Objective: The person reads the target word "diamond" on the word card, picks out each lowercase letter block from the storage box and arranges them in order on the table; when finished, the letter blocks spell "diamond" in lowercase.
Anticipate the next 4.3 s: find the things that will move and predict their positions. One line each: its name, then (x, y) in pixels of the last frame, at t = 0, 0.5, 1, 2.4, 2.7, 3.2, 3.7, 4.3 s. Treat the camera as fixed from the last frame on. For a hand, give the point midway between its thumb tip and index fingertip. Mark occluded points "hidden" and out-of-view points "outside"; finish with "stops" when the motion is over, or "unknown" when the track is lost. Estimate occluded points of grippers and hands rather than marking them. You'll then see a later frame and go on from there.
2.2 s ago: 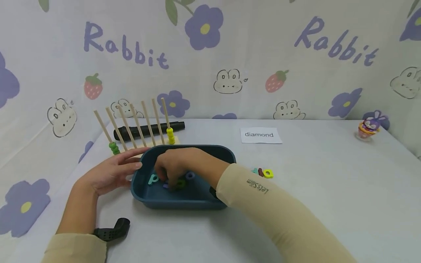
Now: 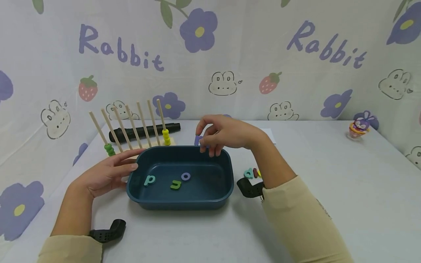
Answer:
purple letter m block: (199, 140) (213, 145) (236, 139) (276, 159) (278, 164) (276, 172) stops
right hand: (204, 139) (217, 143) (236, 140) (273, 160) (274, 164) (274, 170) (273, 170) (274, 165)

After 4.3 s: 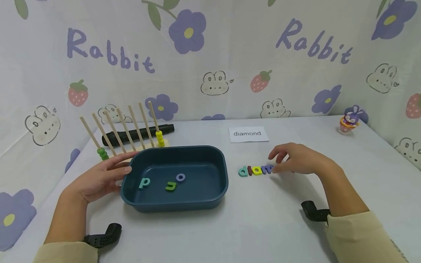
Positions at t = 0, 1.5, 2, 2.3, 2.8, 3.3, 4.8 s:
purple letter o block: (180, 177) (180, 177) (180, 177) (180, 177) (180, 177) (179, 179) (187, 147)
right hand: (267, 162) (202, 142) (177, 144) (174, 146) (184, 168) (187, 176) (194, 149)

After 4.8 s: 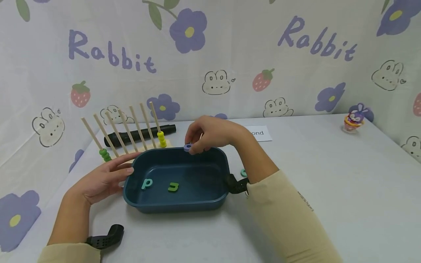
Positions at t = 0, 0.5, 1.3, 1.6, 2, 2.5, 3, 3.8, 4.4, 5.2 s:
purple letter o block: (188, 148) (207, 148) (242, 148) (261, 150) (277, 156) (284, 163) (283, 168) stops
right hand: (195, 149) (211, 148) (243, 149) (260, 151) (274, 157) (281, 163) (279, 167) (279, 156) (241, 145) (197, 143)

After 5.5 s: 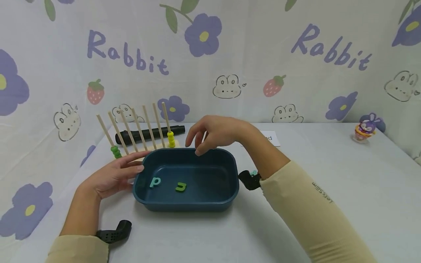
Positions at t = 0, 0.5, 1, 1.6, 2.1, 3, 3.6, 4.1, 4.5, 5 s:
green letter n block: (181, 187) (181, 187) (181, 187) (179, 187) (179, 182) (183, 158) (203, 153) (226, 150) (246, 145) (272, 153)
right hand: (197, 149) (186, 160) (187, 174) (187, 182) (188, 178) (188, 155) (207, 151) (229, 147) (248, 143) (273, 151)

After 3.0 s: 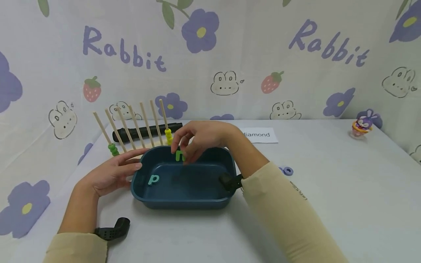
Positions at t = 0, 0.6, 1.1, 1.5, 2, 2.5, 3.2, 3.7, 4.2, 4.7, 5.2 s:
green letter n block: (180, 155) (201, 150) (224, 147) (243, 142) (270, 149) (291, 151) (300, 164) (298, 171) stops
right hand: (186, 153) (205, 148) (226, 144) (246, 140) (271, 148) (288, 150) (296, 160) (295, 166) stops

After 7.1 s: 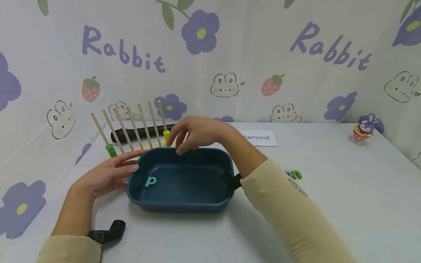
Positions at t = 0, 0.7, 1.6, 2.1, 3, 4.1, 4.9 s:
teal letter d block: (151, 181) (151, 181) (160, 175) (163, 168) (174, 137) (217, 143) (267, 141)
right hand: (180, 148) (164, 174) (171, 173) (170, 168) (177, 141) (219, 145) (264, 144)

